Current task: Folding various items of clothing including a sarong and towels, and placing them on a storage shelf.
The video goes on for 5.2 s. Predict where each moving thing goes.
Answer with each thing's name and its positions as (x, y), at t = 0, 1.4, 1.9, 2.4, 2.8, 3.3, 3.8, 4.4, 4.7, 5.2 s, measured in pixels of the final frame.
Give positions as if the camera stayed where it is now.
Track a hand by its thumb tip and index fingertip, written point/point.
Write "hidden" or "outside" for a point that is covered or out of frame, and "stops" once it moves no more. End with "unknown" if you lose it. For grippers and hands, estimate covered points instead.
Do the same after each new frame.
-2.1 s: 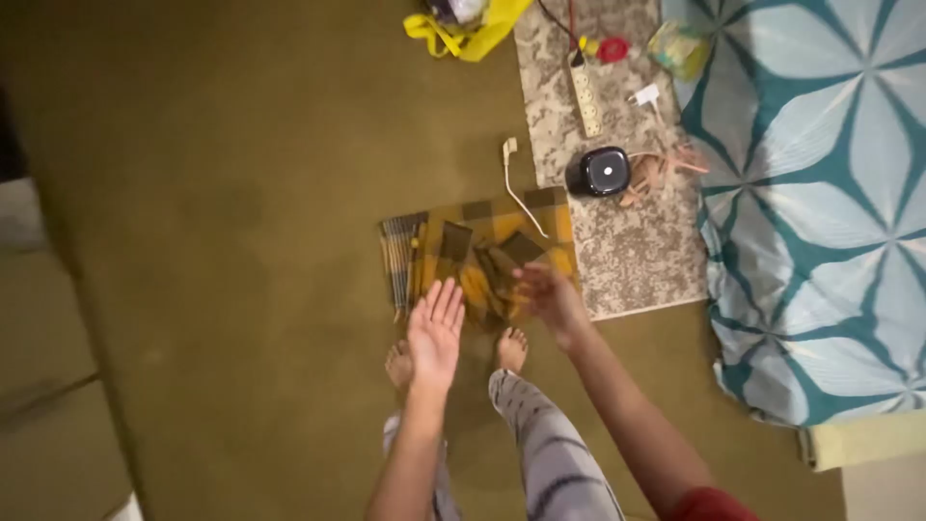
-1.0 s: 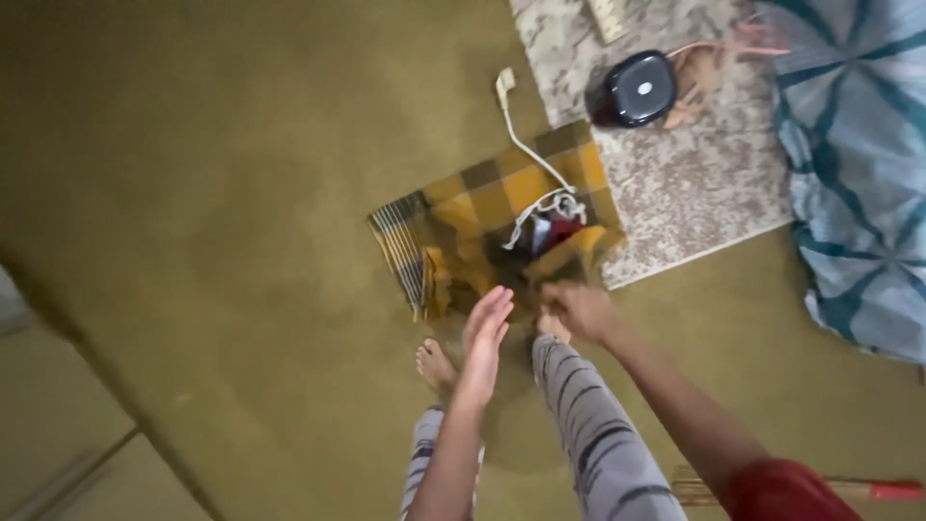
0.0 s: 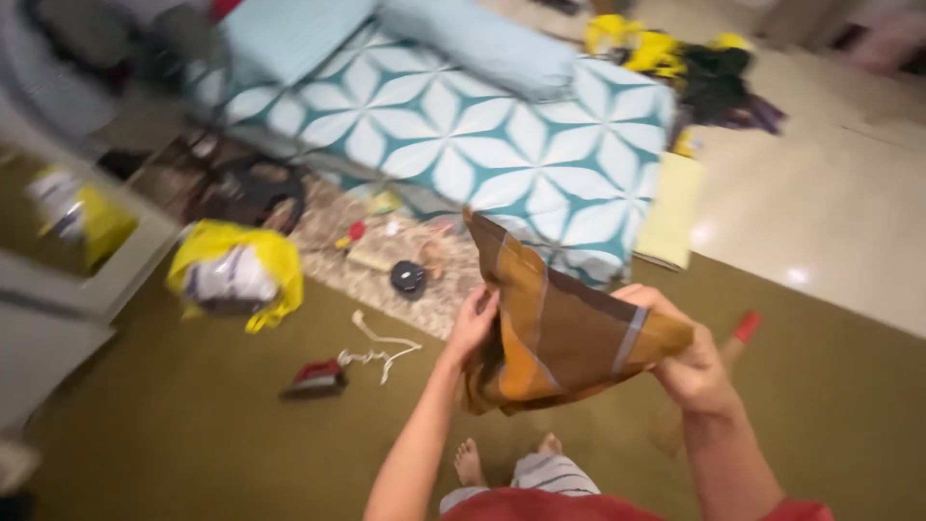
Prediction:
orange and brown plaid sarong: (557, 330) outside (900, 517) (826, 495) (914, 467) (883, 465) (847, 461) (876, 473) outside (774, 335)
left hand: (498, 295)/(497, 282) (808, 405)/(813, 406) (685, 323)/(722, 308) (589, 207)/(604, 207) outside (900, 383)/outside (858, 374)/(867, 375) (866, 446)/(876, 422) (586, 329)/(593, 313) (521, 163)/(525, 154)
right hand: (640, 356)/(617, 325) outside unknown

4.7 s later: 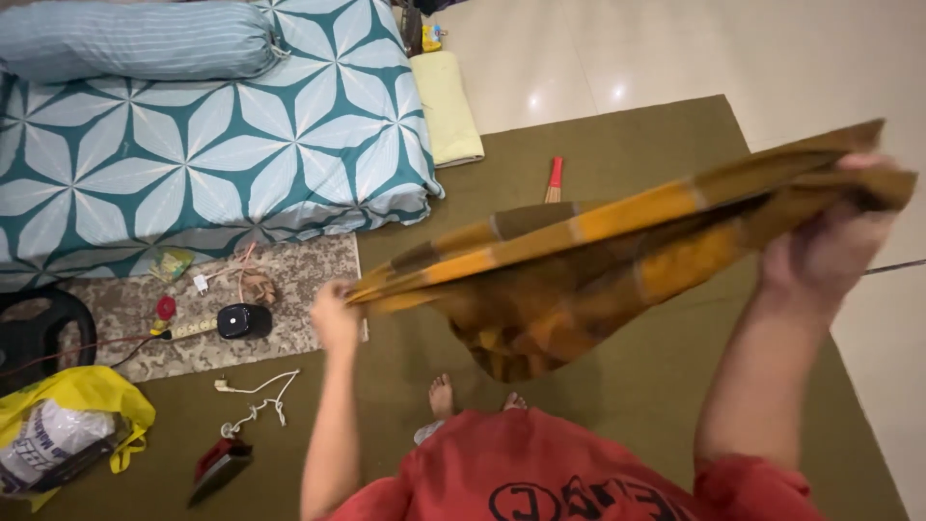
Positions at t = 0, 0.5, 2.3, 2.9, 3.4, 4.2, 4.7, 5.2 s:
orange and brown plaid sarong: (593, 260) (416, 243) outside (222, 73) (290, 94) (327, 134) (321, 135) (267, 89)
left hand: (354, 300)/(352, 282) (109, 216)/(109, 204) outside (22, 180)/(17, 175) (170, 114)/(168, 117) (262, 146)/(242, 150) (230, 183)/(231, 193) (154, 164)/(143, 167)
right hand: (829, 191)/(815, 182) (725, 183)/(725, 174) outside (436, 98)/(437, 92) (401, 64)/(409, 67) (394, 115)/(423, 108) (382, 120)/(408, 106) (357, 55)/(369, 46)

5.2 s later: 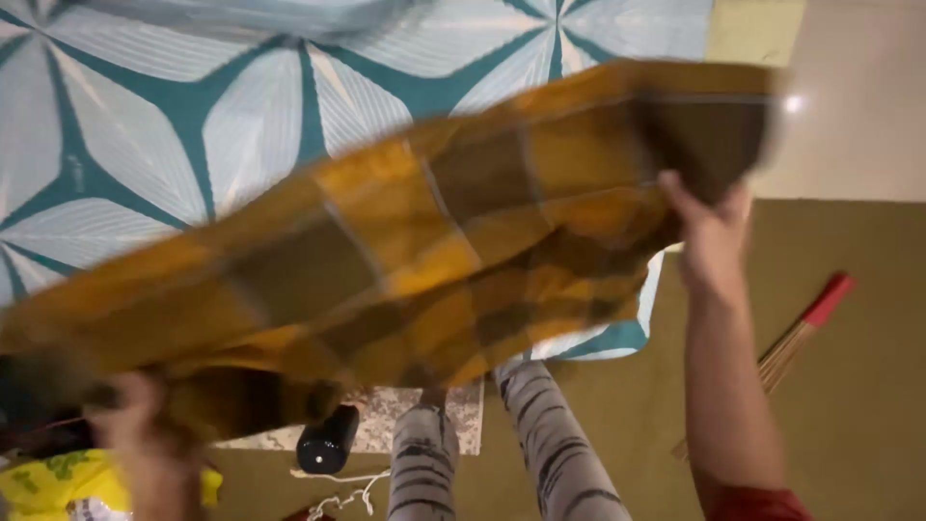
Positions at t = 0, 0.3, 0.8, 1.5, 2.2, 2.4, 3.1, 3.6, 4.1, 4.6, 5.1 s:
orange and brown plaid sarong: (420, 253) (419, 199) (463, 279) (462, 247) (444, 242) (447, 247) (432, 260) (293, 298) stops
left hand: (174, 397)/(148, 380) (102, 519)/(103, 487) (270, 451)/(268, 430) (339, 337)/(296, 334) (410, 302)/(362, 295) (438, 307)/(390, 280) (395, 355)/(380, 340) (341, 408)/(322, 386) (700, 494)/(666, 430) outside unknown
right hand: (664, 185)/(698, 148) (886, 230)/outside (682, 296)/(685, 276) (607, 217)/(652, 192) (484, 299)/(474, 258) (499, 269)/(491, 261) (416, 318)/(435, 263) (376, 363)/(363, 321) outside outside unknown

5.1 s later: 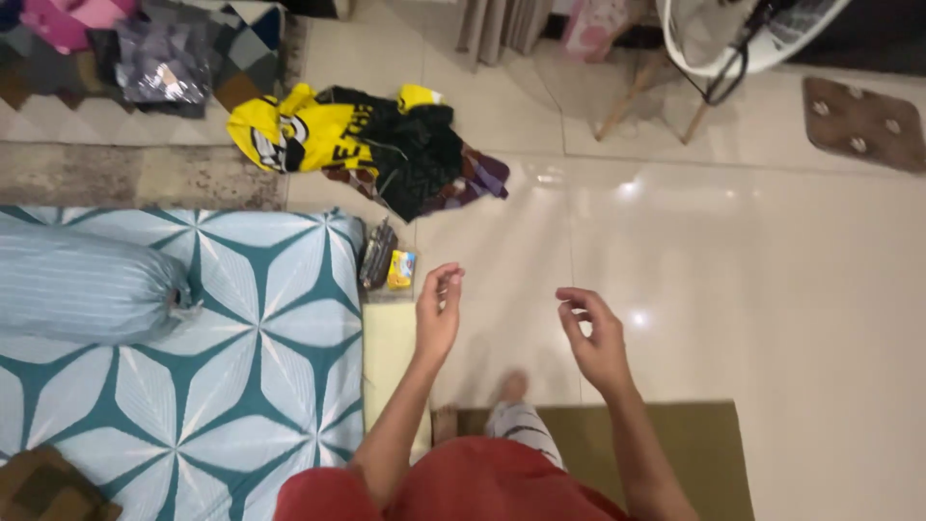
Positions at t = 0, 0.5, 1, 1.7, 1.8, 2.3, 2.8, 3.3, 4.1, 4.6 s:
dark green patterned sarong: (409, 153) (409, 153) (409, 153) (398, 156) (401, 158) (398, 150) (387, 115) (400, 28) outside (556, 73)
left hand: (456, 281)/(455, 271) (467, 131)/(464, 129) (415, 71)/(412, 74) (396, 128)/(397, 134) (401, 133)/(401, 139) (405, 125)/(404, 131) (415, 126)/(410, 132) (424, 76)/(391, 82) outside (578, 125)/(574, 126)
right hand: (562, 312)/(559, 298) (561, 81)/(555, 73) (461, 22)/(453, 18) (430, 135)/(433, 137) (433, 141)/(436, 141) (435, 132)/(431, 132) (434, 103)/(430, 104) outside outside outside

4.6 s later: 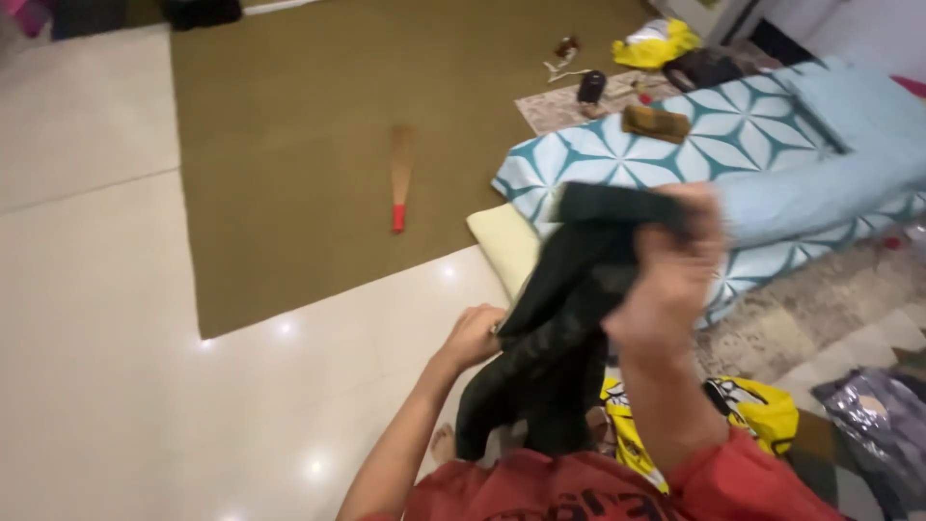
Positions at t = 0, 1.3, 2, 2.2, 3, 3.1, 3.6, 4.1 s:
dark green patterned sarong: (564, 326) (399, 76) outside outside outside outside outside outside
left hand: (503, 331)/(507, 326) (261, 99)/(260, 89) outside outside outside outside outside outside
right hand: (655, 213)/(665, 209) outside outside outside outside outside outside outside

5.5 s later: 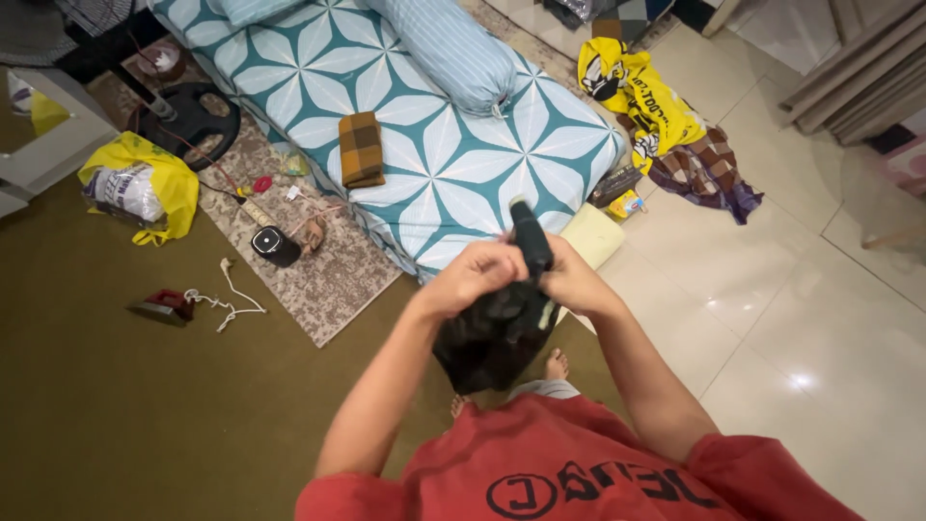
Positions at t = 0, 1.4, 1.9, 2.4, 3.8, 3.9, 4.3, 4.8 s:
dark green patterned sarong: (499, 318) (499, 303) (511, 309) (500, 306) (496, 241) (512, 246) (516, 170) (544, 65)
left hand: (512, 267)/(518, 280) (479, 223)/(473, 217) (527, 268)/(526, 242) (511, 249)/(512, 244) (153, 205)/(136, 184) (148, 201)/(134, 172) (268, 79)/(277, 64) unknown
right hand: (517, 277)/(508, 237) (542, 257)/(545, 223) (548, 216)/(554, 220) (549, 259)/(540, 250) (838, 228)/(856, 212) (885, 234)/(912, 218) (750, 108)/(749, 100) (896, 114)/(909, 108)

